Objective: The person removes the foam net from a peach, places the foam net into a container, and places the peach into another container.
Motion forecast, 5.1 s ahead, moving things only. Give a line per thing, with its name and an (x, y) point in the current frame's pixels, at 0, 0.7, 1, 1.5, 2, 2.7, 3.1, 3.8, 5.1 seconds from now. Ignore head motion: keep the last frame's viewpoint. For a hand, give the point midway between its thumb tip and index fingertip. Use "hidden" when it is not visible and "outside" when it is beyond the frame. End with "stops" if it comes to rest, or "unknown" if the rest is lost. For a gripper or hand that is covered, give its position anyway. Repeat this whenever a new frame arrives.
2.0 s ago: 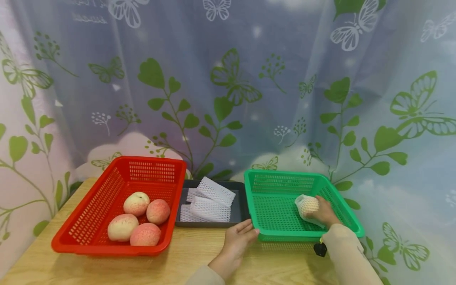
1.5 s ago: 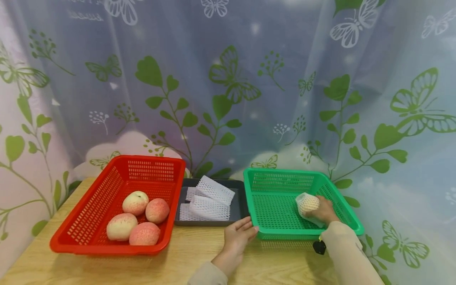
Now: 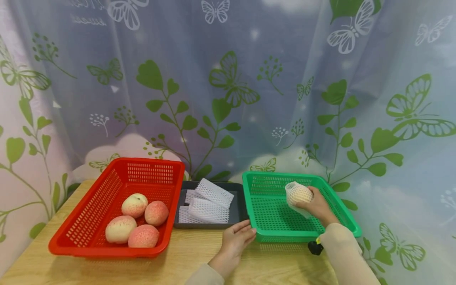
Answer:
yellow peach: (301, 197) (271, 192) (255, 195) (234, 209) (215, 231) (210, 236) stops
white foam net: (299, 198) (269, 191) (253, 194) (230, 209) (213, 231) (208, 236) (208, 236) stops
left hand: (252, 222) (242, 210) (231, 201) (213, 206) (205, 224) (203, 229) (203, 229) (199, 226) (188, 219)
right hand: (296, 191) (267, 186) (252, 189) (231, 203) (215, 225) (212, 229) (213, 228) (212, 227) (242, 212)

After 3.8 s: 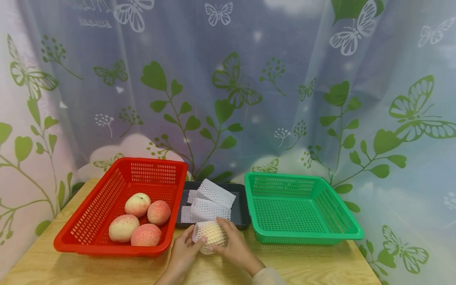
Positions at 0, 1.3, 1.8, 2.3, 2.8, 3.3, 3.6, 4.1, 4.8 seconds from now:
left hand: (201, 226) (190, 218) (182, 220) (182, 220) (193, 215) (207, 221) (207, 223) (208, 226) (208, 227)
right hand: (214, 227) (244, 212) (253, 215) (253, 215) (242, 212) (223, 221) (218, 224) (215, 229) (214, 228)

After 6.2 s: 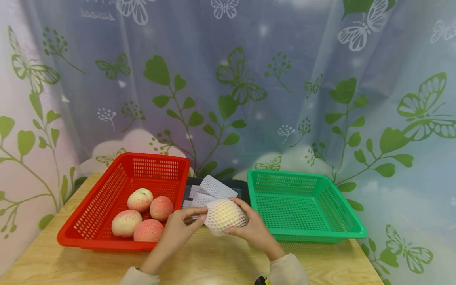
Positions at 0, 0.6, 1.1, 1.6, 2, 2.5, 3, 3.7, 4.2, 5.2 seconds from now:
yellow peach: (226, 216) (223, 216) (219, 218) (216, 220) (215, 220) (211, 217) (199, 214) (172, 212) (160, 208) (148, 185)
white foam net: (225, 217) (223, 217) (222, 218) (221, 219) (222, 219) (224, 218) (228, 213) (227, 191) (214, 197) (210, 205)
left hand: (209, 210) (212, 210) (213, 212) (211, 216) (211, 215) (208, 211) (199, 208) (171, 204) (158, 199) (148, 176)
right hand: (227, 210) (227, 208) (227, 210) (229, 213) (232, 212) (233, 208) (237, 202) (238, 184) (224, 189) (221, 202)

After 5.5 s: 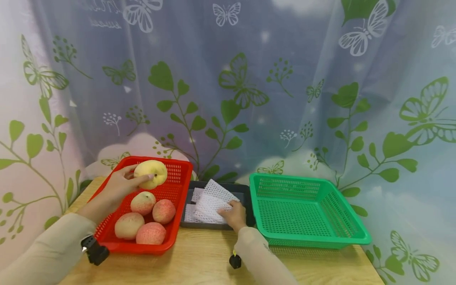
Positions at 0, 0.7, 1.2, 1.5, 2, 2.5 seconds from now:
yellow peach: (150, 174) (161, 171) (162, 183) (163, 185) (166, 191) (166, 191)
left hand: (152, 168) (164, 166) (166, 177) (167, 179) (172, 186) (172, 184)

